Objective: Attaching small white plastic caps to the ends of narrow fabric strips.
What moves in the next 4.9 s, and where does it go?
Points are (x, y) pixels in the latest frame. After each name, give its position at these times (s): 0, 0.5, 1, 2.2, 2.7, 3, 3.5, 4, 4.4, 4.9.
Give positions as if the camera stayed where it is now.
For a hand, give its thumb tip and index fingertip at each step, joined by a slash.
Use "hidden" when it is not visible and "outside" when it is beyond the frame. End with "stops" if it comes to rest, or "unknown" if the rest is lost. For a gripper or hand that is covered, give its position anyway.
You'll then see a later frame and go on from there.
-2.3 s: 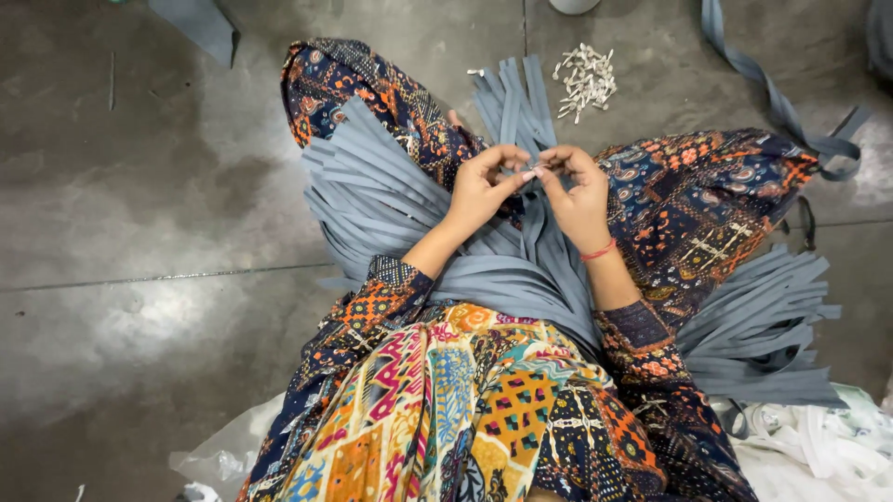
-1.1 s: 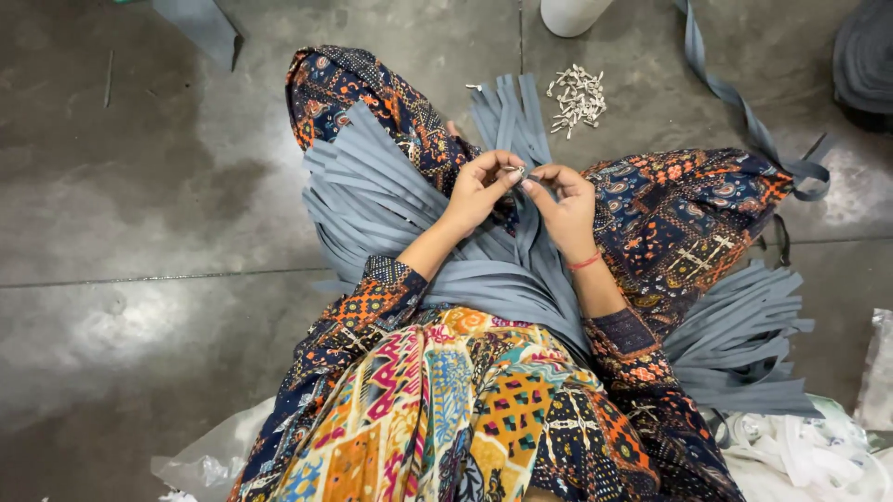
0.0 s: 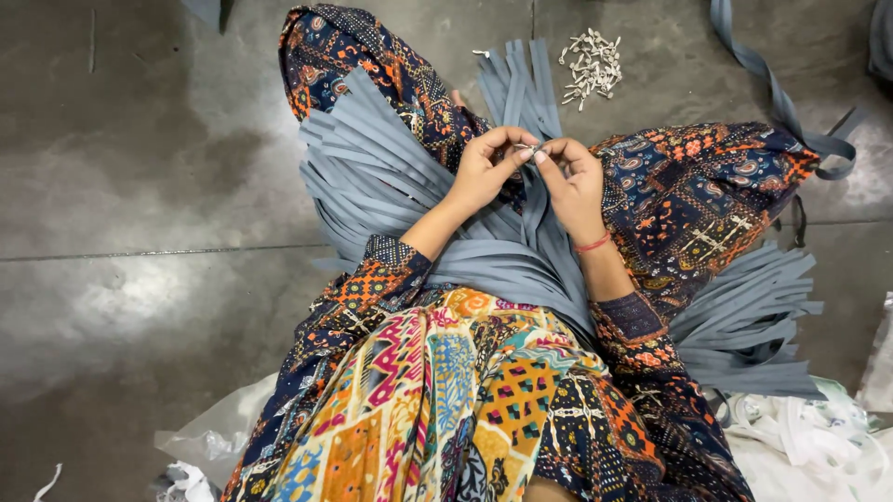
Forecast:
narrow grey fabric strip: (534, 209) (536, 211) (536, 211) (537, 214) (535, 217) (535, 222) stops
small white cap: (533, 149) (534, 151) (535, 152) (537, 157) (538, 157) (537, 167) (528, 177) (543, 180) stops
left hand: (529, 153)/(533, 144) (529, 152)/(533, 144) (529, 154)/(530, 144) (532, 159)/(531, 147) (532, 160)/(532, 151) (534, 173)/(544, 157) (525, 169)/(523, 167) (537, 171)/(532, 172) (545, 201)/(553, 183) (536, 183)/(537, 180)
right hand: (540, 156)/(541, 156) (539, 157)/(540, 155) (540, 156)/(543, 154) (542, 155)/(543, 155) (544, 157)/(549, 152) (544, 164)/(562, 161) (525, 181)/(538, 183) (545, 183)/(545, 197) (551, 192)/(544, 199) (543, 185)/(539, 198)

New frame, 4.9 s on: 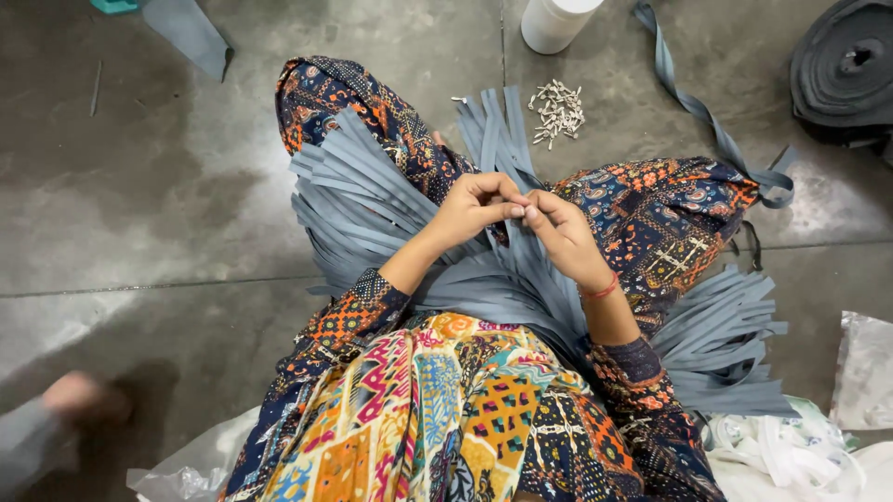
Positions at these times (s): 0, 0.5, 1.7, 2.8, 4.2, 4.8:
narrow grey fabric strip: (520, 248) (523, 226) hidden hidden hidden hidden
narrow grey fabric strip: hidden hidden (481, 215) (497, 164) (515, 223) (520, 226)
left hand: (520, 208)/(520, 206) (507, 191)/(502, 188) (471, 195)/(480, 188) (450, 134)/(437, 109) (504, 187)/(502, 188) (509, 195)/(506, 185)
right hand: (527, 209)/(523, 222) (534, 226)/(542, 240) (476, 233)/(484, 227) (516, 209)/(521, 203) (519, 202)/(523, 198) (534, 142)/(540, 127)

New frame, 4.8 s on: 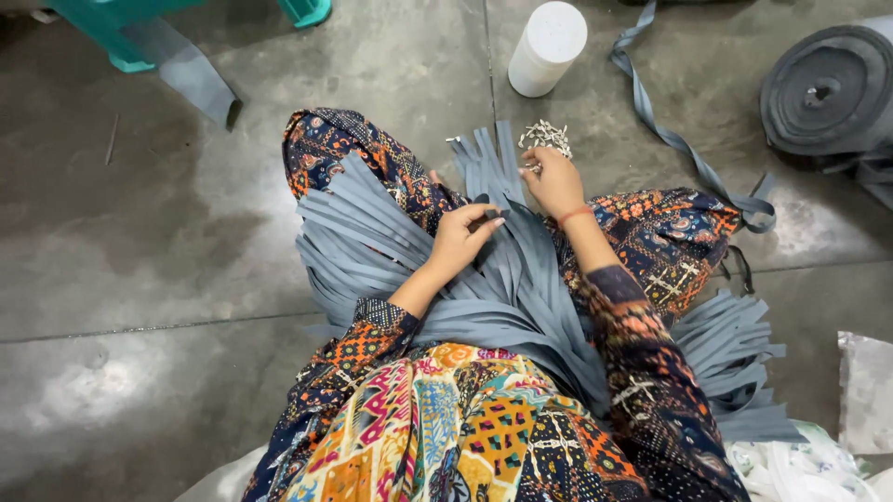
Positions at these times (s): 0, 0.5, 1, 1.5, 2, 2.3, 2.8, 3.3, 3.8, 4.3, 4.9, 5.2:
narrow grey fabric strip: (511, 251) (512, 256) (517, 258) (516, 255) (518, 252) (517, 260) (516, 270) (515, 253) (521, 259) (515, 255) (516, 252) (519, 260)
small white cap: hidden hidden hidden (541, 158) (512, 215) (509, 220) (510, 215) (510, 210) (522, 202) (513, 208) (509, 206) (517, 214)
left hand: (499, 223)/(496, 213) (502, 231)/(498, 219) (503, 233)/(501, 222) (500, 234)/(500, 222) (504, 238)/(502, 227) (505, 237)/(502, 226) (509, 241)/(509, 228) (500, 218)/(497, 207) (508, 225)/(508, 217) (506, 214)/(505, 209) (504, 211)/(502, 206) (513, 219)/(513, 206)
right hand: (521, 172)/(526, 159) (536, 171)/(539, 173) (536, 176)/(537, 175) (541, 163)/(539, 156) (520, 221)/(518, 213) (518, 223)/(514, 214) (519, 237)/(512, 225) (519, 215)/(515, 208) (525, 204)/(525, 197) (517, 209)/(514, 201) (515, 208)/(510, 201) (522, 217)/(523, 208)

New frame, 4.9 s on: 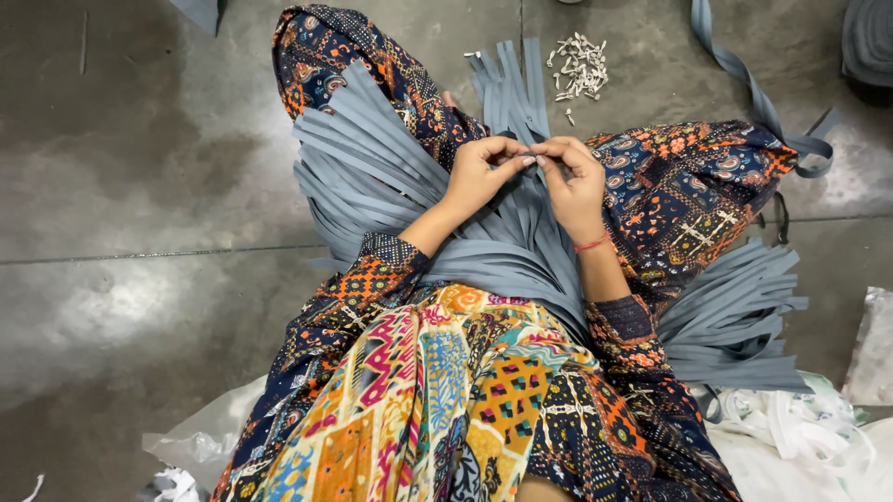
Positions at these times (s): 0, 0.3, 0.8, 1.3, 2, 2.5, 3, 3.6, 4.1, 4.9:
narrow grey fabric strip: (537, 206) (540, 215) (547, 232) (546, 226) (540, 215) (540, 218) (538, 217) (537, 217) (534, 220) (528, 221)
small white cap: (534, 155) (541, 164) (552, 188) (551, 185) (541, 167) (541, 170) (541, 169) (540, 169) (537, 174) (529, 185)
left hand: (527, 160)/(525, 154) (538, 170)/(539, 155) (548, 198)/(551, 192) (540, 187)/(543, 177) (532, 169)/(536, 158) (534, 173)/(537, 162) (534, 174)/(535, 161) (533, 173)/(534, 161) (528, 175)/(531, 161) (519, 186)/(528, 176)
right hand: (540, 158)/(536, 149) (548, 168)/(549, 157) (555, 190)/(558, 180) (553, 192)/(555, 184) (546, 173)/(547, 173) (545, 176)/(548, 178) (544, 173)/(546, 173) (542, 173)/(544, 173) (540, 174)/(541, 175) (532, 188)/(547, 181)

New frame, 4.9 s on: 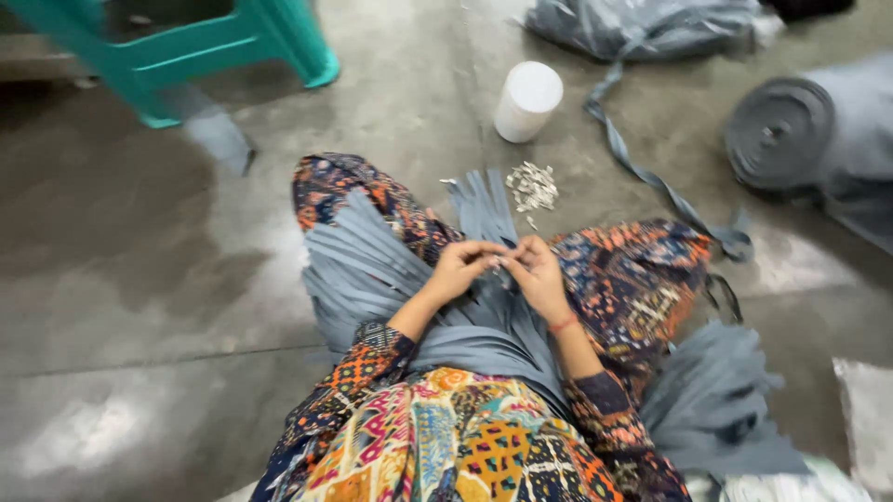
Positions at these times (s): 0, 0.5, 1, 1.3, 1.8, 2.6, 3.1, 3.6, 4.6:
narrow grey fabric strip: (504, 289) (517, 304) (495, 238) (491, 244) hidden hidden hidden hidden hidden
narrow grey fabric strip: hidden hidden hidden hidden (471, 269) (481, 243) (500, 266) (493, 278) (515, 282)
small white cap: (502, 258) (514, 265) (533, 264) hidden hidden hidden hidden hidden hidden
left hand: (494, 259)/(501, 250) (509, 261)/(511, 260) (416, 179)/(419, 178) (439, 181)/(436, 164) (449, 244)/(455, 252) (448, 205)/(463, 198) (476, 228)/(485, 228) (483, 242)/(488, 240) (489, 252)/(490, 243)
right hand: (505, 259)/(516, 253) (512, 270)/(511, 285) (543, 265)/(546, 290) (494, 261)/(493, 248) (476, 257)/(481, 253) (505, 256)/(488, 240) (492, 228)/(497, 213) (490, 246)/(492, 243) (521, 205)/(524, 198)

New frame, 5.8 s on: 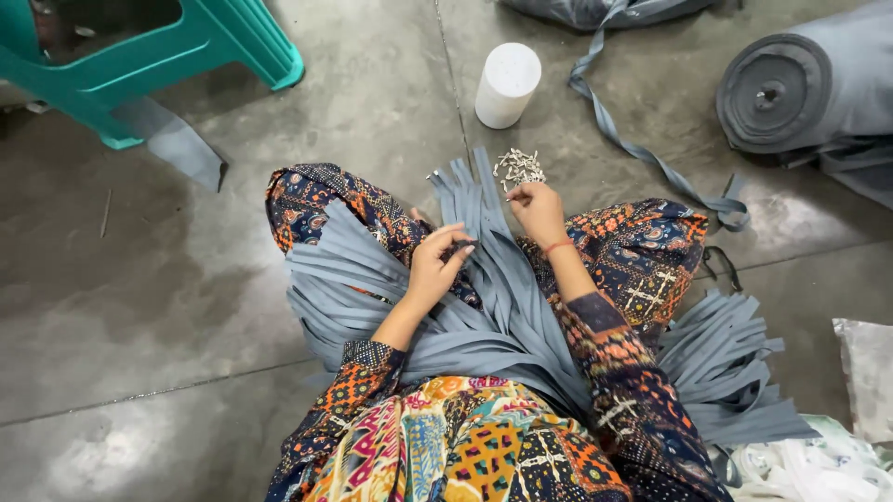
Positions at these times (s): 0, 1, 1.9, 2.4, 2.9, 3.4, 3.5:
small white cap: (509, 198) (483, 236) (484, 235) (485, 235) (491, 227) (484, 231) (484, 232)
right hand: (514, 203)/(511, 196) (490, 236)/(485, 234) (494, 247)/(484, 238) (491, 237)/(487, 228) (493, 229)/(491, 221) (491, 235)/(489, 223) (489, 235)/(488, 224)

